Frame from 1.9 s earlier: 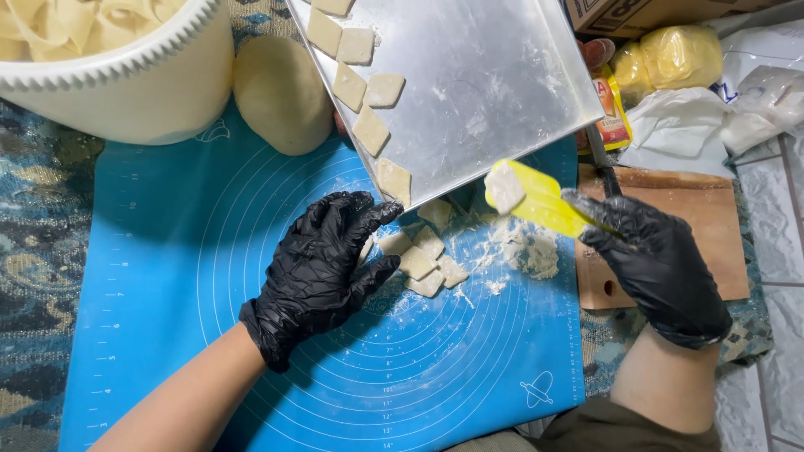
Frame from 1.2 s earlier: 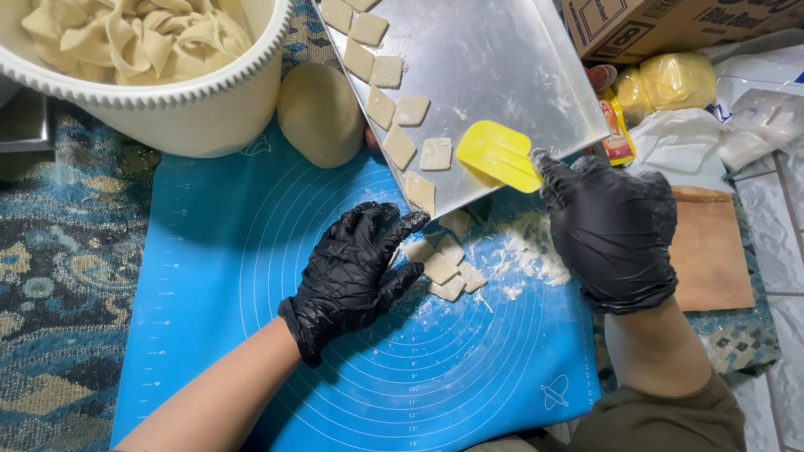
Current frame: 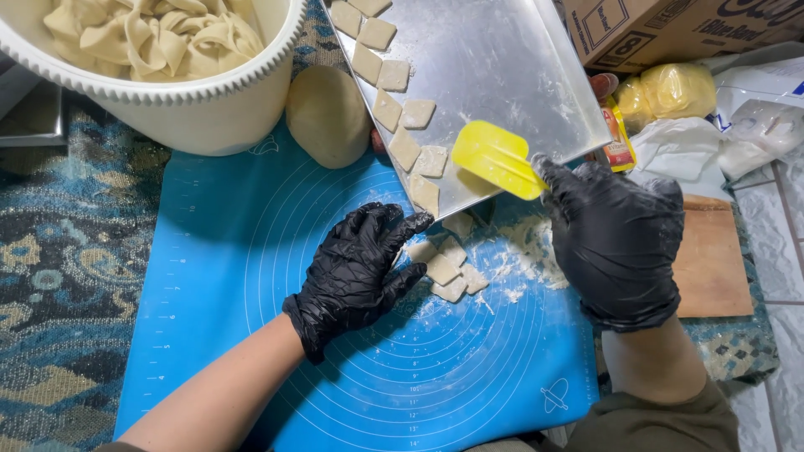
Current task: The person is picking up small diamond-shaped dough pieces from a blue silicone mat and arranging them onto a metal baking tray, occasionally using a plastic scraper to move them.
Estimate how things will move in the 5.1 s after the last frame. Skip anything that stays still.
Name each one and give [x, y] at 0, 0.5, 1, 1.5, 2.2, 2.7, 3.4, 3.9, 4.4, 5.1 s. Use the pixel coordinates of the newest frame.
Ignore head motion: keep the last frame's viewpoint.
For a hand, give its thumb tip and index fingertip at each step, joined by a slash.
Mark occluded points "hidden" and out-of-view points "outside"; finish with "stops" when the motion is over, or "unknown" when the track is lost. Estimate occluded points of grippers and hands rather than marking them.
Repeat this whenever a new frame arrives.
yellow plastic spatula: [498, 159] [493, 143] [536, 263] [532, 269] [522, 174] [499, 136] [506, 150] [518, 162] [508, 177] [525, 255]
diamond-shaped dough piece: [474, 279] [474, 279] [474, 279] [499, 275] [466, 171] [462, 174] [464, 181] [457, 194] stops
right hand: [544, 192]/[543, 153] [546, 170]/[541, 141] [587, 277]/[579, 254] [580, 281]/[560, 259] [565, 194]/[571, 173] [563, 152]/[548, 128] [571, 169]/[548, 140] [580, 173]/[560, 150] [548, 175]/[572, 172] [582, 271]/[574, 246]

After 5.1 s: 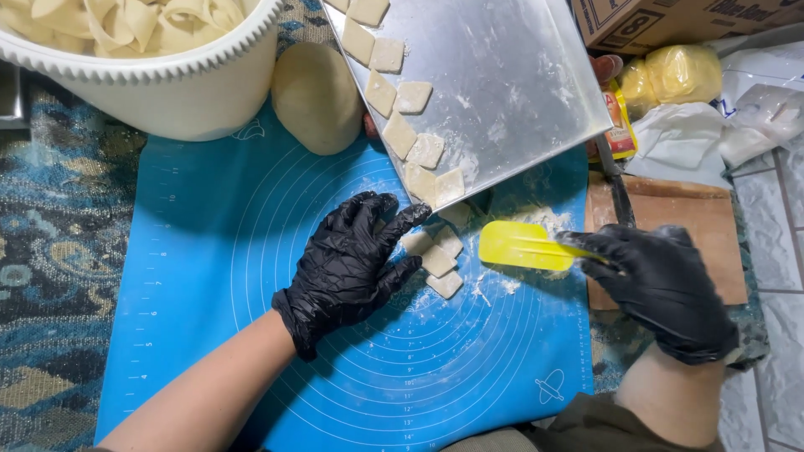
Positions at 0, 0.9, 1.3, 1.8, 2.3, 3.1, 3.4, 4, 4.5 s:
yellow plastic spatula: [523, 246] [544, 177] [526, 149] [510, 135] [526, 165] [522, 128] [524, 132] [483, 273] [487, 268]
diamond-shaped dough piece: [448, 241] [513, 150] [468, 132] [454, 154] stops
diamond-shaped dough piece: [445, 284] [445, 284] [445, 284] [445, 284] [445, 284] [445, 284] [445, 284] [431, 291] [409, 301]
right hand: [580, 263]/[572, 237] [586, 228]/[587, 189] [576, 184]/[577, 156] [564, 171]/[561, 134] [587, 198]/[583, 158] [581, 161]/[568, 130] [586, 174]/[578, 138] [536, 283]/[517, 266] [536, 288]/[532, 270]

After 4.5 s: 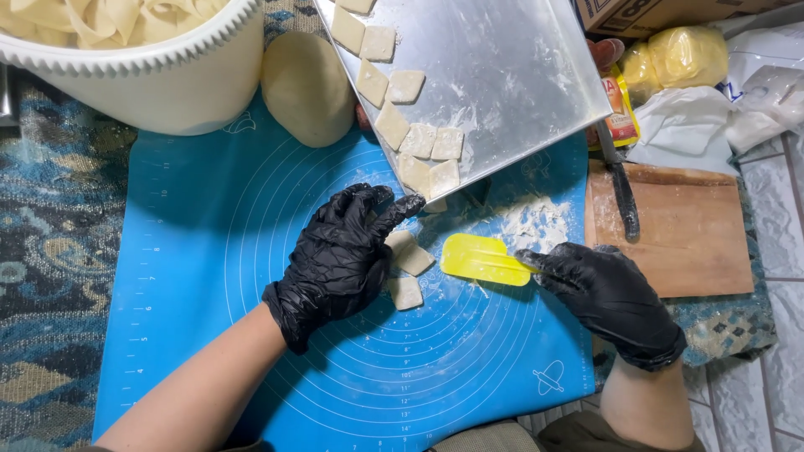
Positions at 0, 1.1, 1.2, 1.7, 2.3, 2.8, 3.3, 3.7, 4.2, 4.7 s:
yellow plastic spatula: [485, 260] [474, 256] [474, 253] [459, 242] [519, 211] [477, 114] [500, 100] [473, 125] [492, 109] [521, 110]
diamond-shaped dough piece: [400, 241] [418, 234] [421, 234] [415, 232] [480, 195] [436, 105] [424, 111] stops
left hand: [406, 265]/[407, 202] [406, 269]/[410, 214] [412, 254]/[406, 197] [412, 246]/[399, 187] [390, 246]/[411, 204] [397, 244]/[411, 203] stops
right hand: [534, 279]/[530, 261] [504, 277]/[497, 254] [508, 275]/[504, 254] [504, 275]/[498, 252] [561, 248]/[560, 213] [524, 136]/[518, 102] [558, 140]/[550, 101] [538, 158]/[521, 122] [554, 145]/[541, 110] [575, 153]/[578, 117]

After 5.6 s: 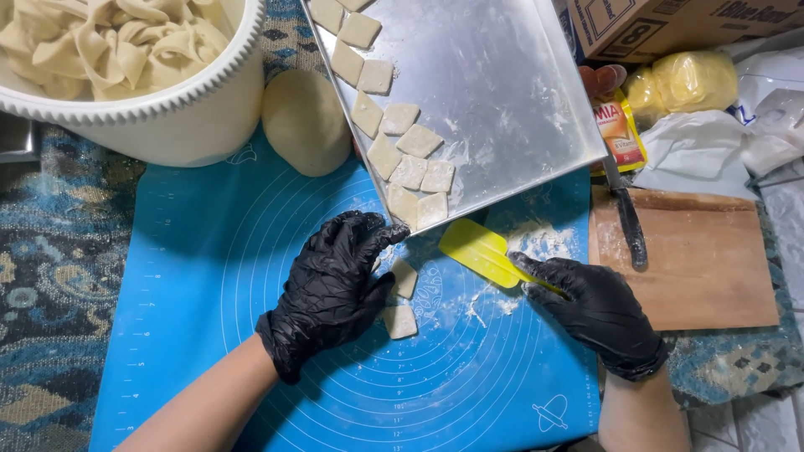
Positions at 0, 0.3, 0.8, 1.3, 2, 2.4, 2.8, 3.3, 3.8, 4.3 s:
yellow plastic spatula: [481, 252] [452, 278] [490, 270] [488, 100] [464, 65] [450, 90] [526, 181] [439, 315] [504, 200] [445, 48]
diamond-shaped dough piece: [403, 279] [403, 277] [453, 260] [454, 72] [405, 83] [399, 91] stops
diamond-shaped dough piece: [400, 321] [400, 321] [400, 321] [400, 321] [400, 321] [400, 321] [400, 321] [392, 326] [461, 193] [391, 37]
left hand: [388, 279]/[401, 230] [389, 286]/[401, 231] [390, 288]/[400, 233] [394, 288]/[400, 231] [417, 301]/[395, 215] [421, 299]/[401, 219] [393, 296]/[402, 234] [384, 348]/[404, 234] [405, 329]/[405, 235] [408, 307]/[405, 234]
right hand: [530, 291]/[523, 257] [488, 302]/[486, 282] [534, 289]/[521, 271] [498, 159]/[509, 119] [502, 128]/[500, 96] [487, 154]/[488, 120] [597, 250]/[597, 200] [497, 325]/[475, 303] [573, 240]/[548, 212] [468, 126]/[471, 87]

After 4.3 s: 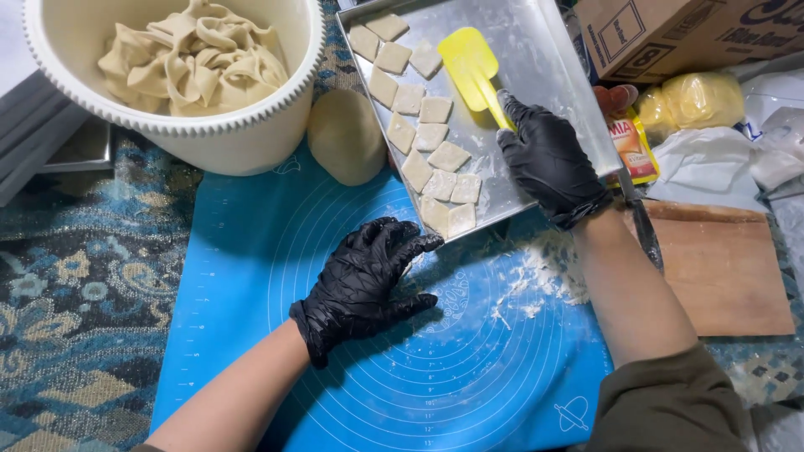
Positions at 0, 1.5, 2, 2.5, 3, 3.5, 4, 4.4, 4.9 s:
yellow plastic spatula: [472, 69] [470, 86] [438, 53] [486, 60] [494, 91] [539, 269] [435, 273] [504, 260] [475, 281]
diamond-shaped dough piece: hidden hidden hidden hidden hidden [397, 268] [402, 271] [448, 276] [435, 284]
left hand: [440, 305]/[436, 238] [439, 298]/[433, 228] [431, 297]/[435, 239] [433, 298]/[434, 238] [427, 283]/[435, 236] [422, 249]/[426, 235] [412, 263]/[436, 231] [405, 252]/[435, 219] [414, 280]/[435, 228]
right hand: [493, 138]/[495, 103] [508, 122]/[520, 91] [515, 85]/[484, 60] [534, 102]/[532, 72] [552, 141]/[550, 112] [622, 305]/[605, 275] [470, 297]/[473, 277] [547, 307]/[553, 289] [537, 307]/[521, 283]

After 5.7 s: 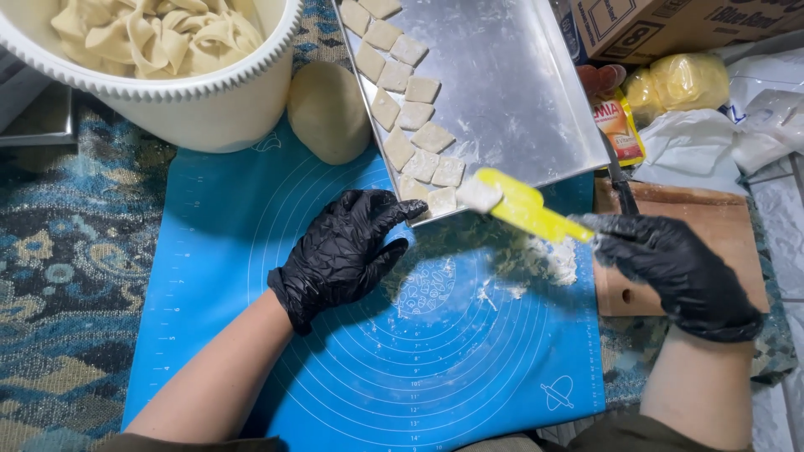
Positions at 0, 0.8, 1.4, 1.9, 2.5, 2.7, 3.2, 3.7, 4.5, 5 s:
yellow plastic spatula: [520, 205] [474, 9] [476, 26] [495, 9] [460, 20] [456, 21] [454, 49] [526, 68] [468, 253] [440, 223]
diamond-shaped dough piece: [479, 195] [416, 24] [418, 19] [421, 20] [411, 22] [410, 20] [407, 23] [416, 28] stops
left hand: [403, 245]/[422, 207] [402, 245]/[418, 211] [402, 245]/[419, 210] [402, 245]/[418, 212] [402, 246]/[418, 214] [402, 246]/[419, 214] [409, 254]/[414, 209] [410, 248]/[419, 209] [390, 220]/[402, 183] [392, 220]/[409, 182]
right hand: [607, 257]/[590, 227] [514, 45]/[527, 26] [537, 72]/[530, 39] [539, 64]/[544, 36] [486, 98]/[494, 55] [488, 93]/[491, 59] [479, 109]/[486, 79] [550, 142]/[567, 111] [511, 318]/[507, 279] [490, 274]/[474, 244]

